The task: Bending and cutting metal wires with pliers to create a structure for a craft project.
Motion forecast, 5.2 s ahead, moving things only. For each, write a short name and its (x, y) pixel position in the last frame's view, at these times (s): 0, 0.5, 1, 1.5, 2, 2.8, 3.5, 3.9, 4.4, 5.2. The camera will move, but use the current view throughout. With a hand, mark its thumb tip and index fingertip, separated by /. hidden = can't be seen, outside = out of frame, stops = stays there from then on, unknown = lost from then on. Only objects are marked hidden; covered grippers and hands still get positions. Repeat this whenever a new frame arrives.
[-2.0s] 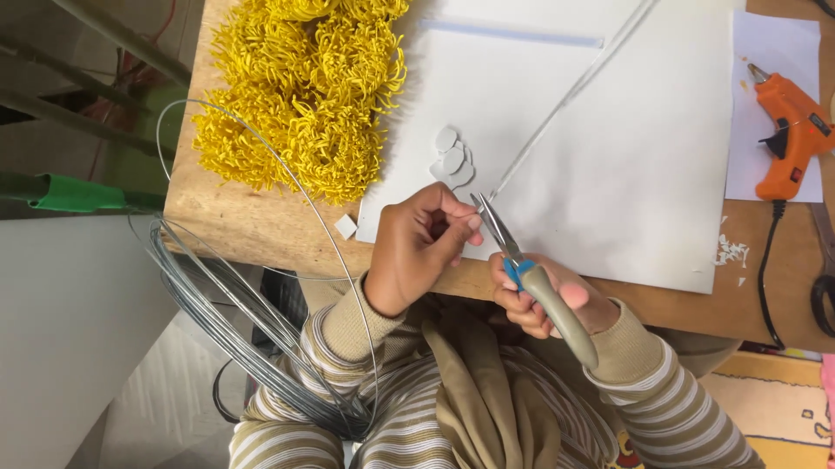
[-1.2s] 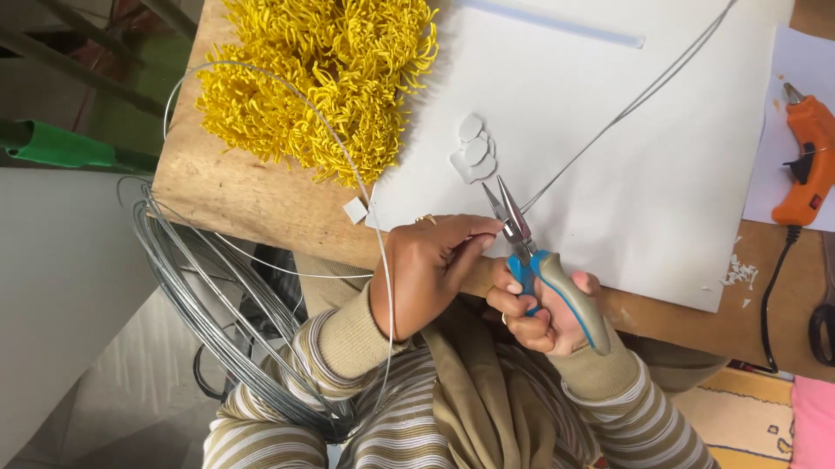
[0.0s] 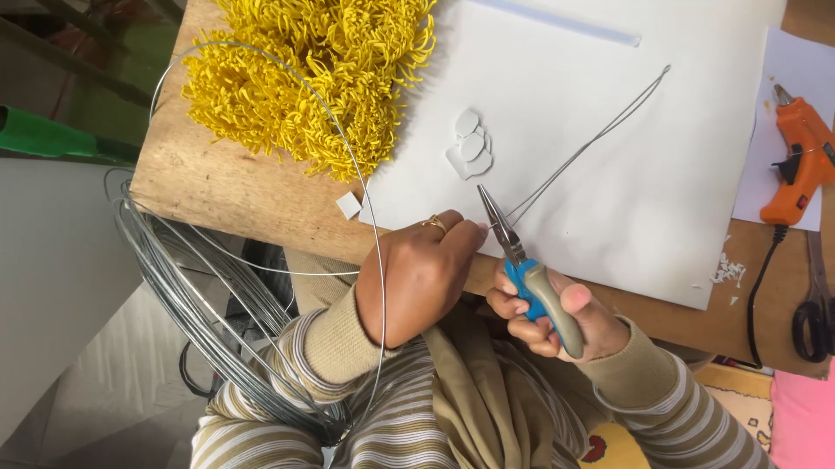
blue and grey needle-nose pliers: (523, 271) (530, 274) (522, 288) (598, 320) (588, 283) (561, 298) (595, 296) (558, 281) (539, 274) (526, 274)
folded length of silver wire: (590, 143) (610, 152) (603, 153) (633, 118) (668, 151) (671, 130) (697, 159) (682, 163) (660, 164) (637, 158)
left hand: (472, 231)/(465, 249) (477, 244)/(476, 246) (472, 245)/(477, 248) (470, 236)/(472, 237) (480, 256)/(482, 263) (481, 245)/(480, 252) (487, 263)/(490, 262) (491, 254)/(495, 262) (488, 251)/(491, 258) (485, 249)/(488, 250)
right hand: (585, 289)/(512, 292) (601, 320)/(517, 290) (596, 335)/(514, 308) (702, 376)/(584, 336) (670, 338)/(587, 303) (644, 350)/(556, 313) (679, 355)/(595, 306) (635, 349)/(572, 309) (629, 317)/(545, 295) (608, 307)/(526, 292)

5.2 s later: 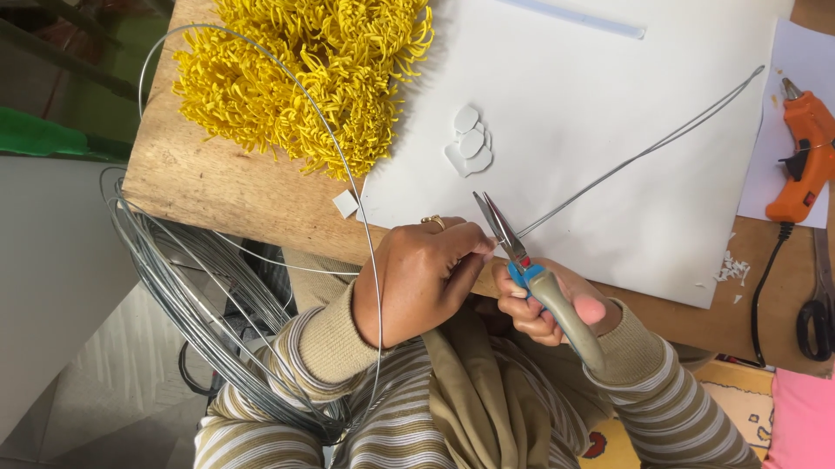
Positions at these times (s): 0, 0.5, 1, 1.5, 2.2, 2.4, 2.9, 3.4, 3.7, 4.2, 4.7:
blue and grey needle-nose pliers: (526, 272) (515, 266) (521, 258) (520, 247) (528, 253) (529, 253) (535, 252) (538, 256) (534, 264) (540, 262) (577, 298)
coil of silver wire: (224, 319) (226, 318) (231, 322) (239, 325) (237, 325) (235, 325) (237, 328) (242, 326) (245, 327) stops
folded length of silver wire: (639, 155) (616, 157) (639, 137) (601, 140) (602, 143) (602, 139) (606, 130) (604, 143) (595, 157) (598, 149) (507, 131)
left hand: (484, 249)/(487, 250) (482, 249)/(486, 249) (483, 244)/(487, 246) (481, 240)/(482, 243) (485, 241)/(481, 249) (484, 244)/(480, 251) (491, 241)/(485, 250) (497, 242)/(487, 253) (499, 240)/(487, 252) (497, 232)/(485, 243) (494, 224)/(504, 170)
right hand: (609, 306)/(526, 290) (535, 317)/(496, 272) (522, 291)/(509, 233) (517, 275)/(513, 256) (529, 281)/(524, 282) (532, 281)/(529, 283) (541, 279)/(534, 279) (538, 285)/(538, 292) (526, 306)/(522, 299) (518, 314)/(513, 303) (583, 367)/(527, 332)

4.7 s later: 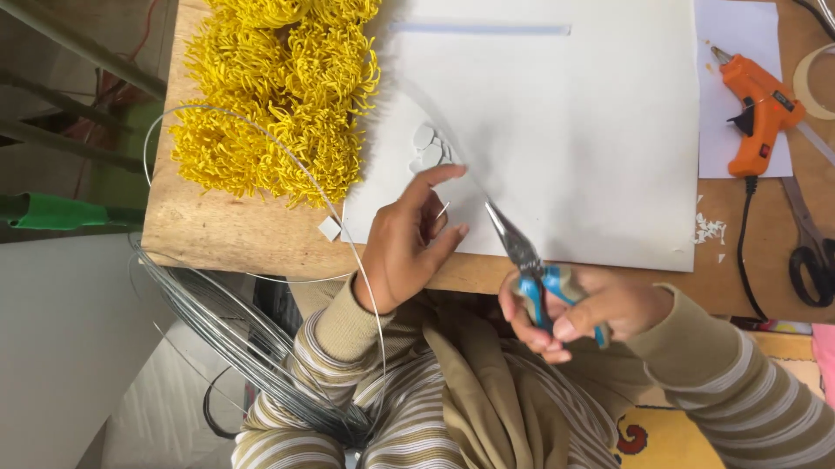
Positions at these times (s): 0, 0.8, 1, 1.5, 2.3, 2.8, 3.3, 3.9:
blue and grey needle-nose pliers: (538, 276) (677, 205) (663, 154) (650, 157) stops
coil of silver wire: (250, 344) (253, 355) (255, 358) (256, 355) (250, 355) (240, 375) (213, 429) (256, 355)
folded length of silver wire: (450, 141) (471, 152) (484, 188) (483, 201) (427, 204) (445, 225) (298, 291) (732, 232)
left hand: (458, 224)/(455, 174) (478, 243)/(486, 240) (486, 252)/(496, 243) (478, 250)/(498, 242) (388, 262)/(401, 192) (292, 275)/(309, 310) (160, 373)/(168, 463) (296, 309)/(326, 314)
right hand: (557, 339)/(504, 317) (653, 232)/(676, 194) (639, 173)/(685, 136) (631, 166)/(660, 138) (406, 274)/(410, 224) (391, 243)/(384, 243) (281, 314)/(272, 318) outside/(821, 178)

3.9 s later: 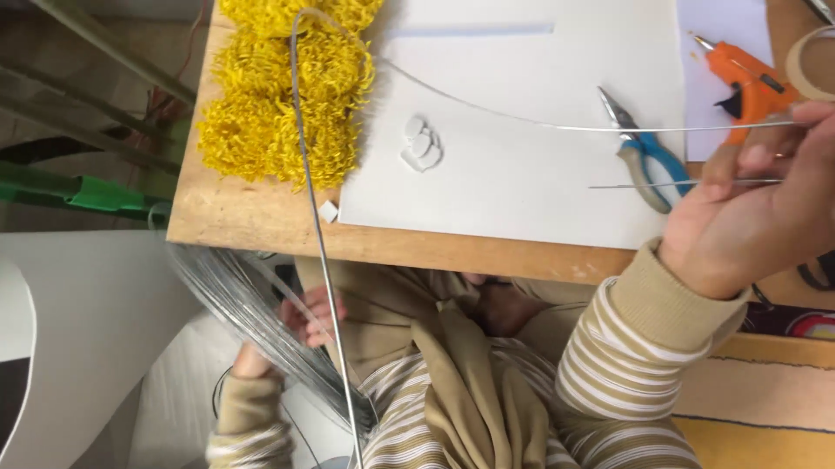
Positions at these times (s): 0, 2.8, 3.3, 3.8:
coil of silver wire: (271, 332) (320, 316) stops
left hand: (307, 287)/(336, 294) (213, 427)/(165, 339) (634, 279)/(565, 264) (519, 308)/(505, 317)

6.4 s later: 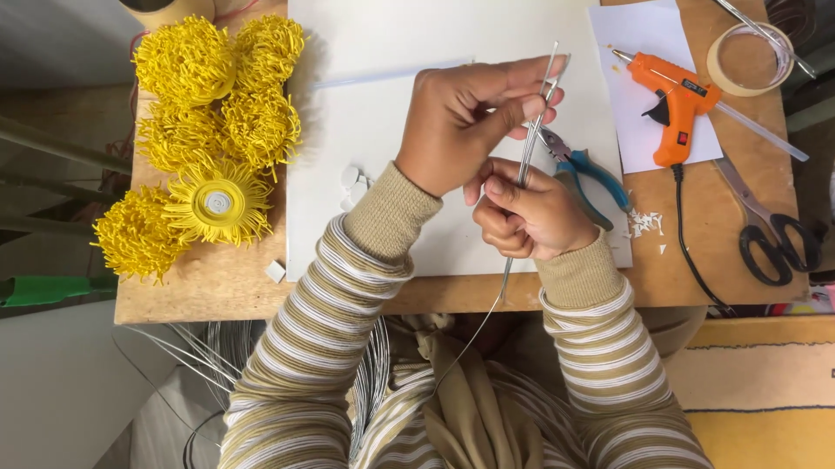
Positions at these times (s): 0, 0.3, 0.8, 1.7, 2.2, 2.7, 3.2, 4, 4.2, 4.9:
folded length of silver wire: (524, 169) (529, 169) (539, 165) (552, 137) (550, 134) (607, 137) (617, 142) (671, 195) (681, 207) (446, 361)
left hand: (539, 102)/(551, 57) (542, 100)/(557, 60) (570, 104)/(548, 119) (577, 97)/(574, 83) (574, 83)/(567, 67) (526, 220)/(541, 197) (522, 256)/(524, 261) (511, 229)/(510, 237) (508, 230)/(512, 255) (506, 232)/(520, 235)
right hand: (492, 180)/(476, 202) (499, 184)/(487, 206) (476, 172)/(496, 217) (563, 138)/(545, 154) (554, 145)/(533, 154) (659, 75)/(625, 97) (689, 100)/(645, 114) (699, 204)/(663, 202) (684, 215)/(642, 209) (416, 394)/(411, 388)

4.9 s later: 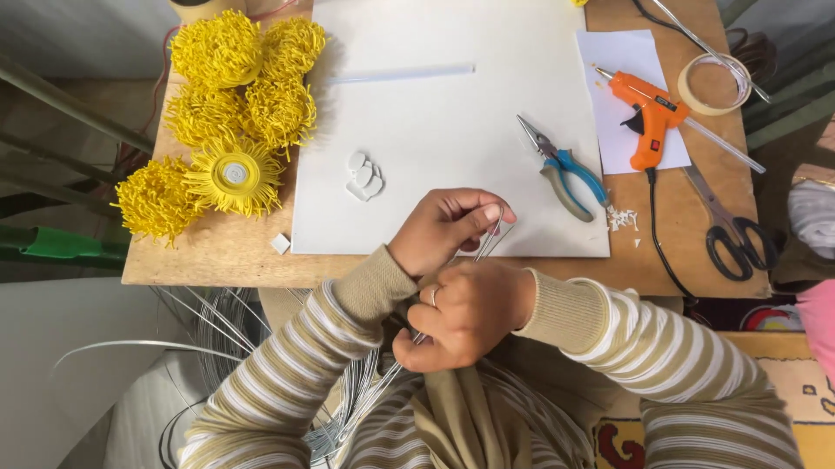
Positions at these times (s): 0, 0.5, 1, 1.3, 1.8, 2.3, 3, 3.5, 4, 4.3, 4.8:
folded length of silver wire: (437, 319) (451, 311) (457, 308) (448, 298) (445, 259) (414, 209) (419, 175) (404, 181) (426, 185) (435, 180) (479, 186)
left hand: (497, 210)/(509, 215) (510, 248)/(524, 236) (521, 255)/(527, 241) (498, 231)/(507, 223) (461, 185)/(480, 189) (395, 119)/(415, 119) (398, 73)/(404, 93) (380, 69)/(383, 91) (396, 69)/(402, 93) (418, 67)/(420, 93) (488, 100)/(520, 115)
right hand: (409, 339)/(404, 338) (434, 336)/(435, 331) (450, 343)/(452, 337) (450, 344)/(456, 330) (446, 315)/(437, 306) (433, 291)/(411, 276) (439, 282)/(423, 272) (436, 307)/(410, 252) (448, 314)/(451, 252) (448, 302)/(449, 249) (463, 278)/(449, 290)

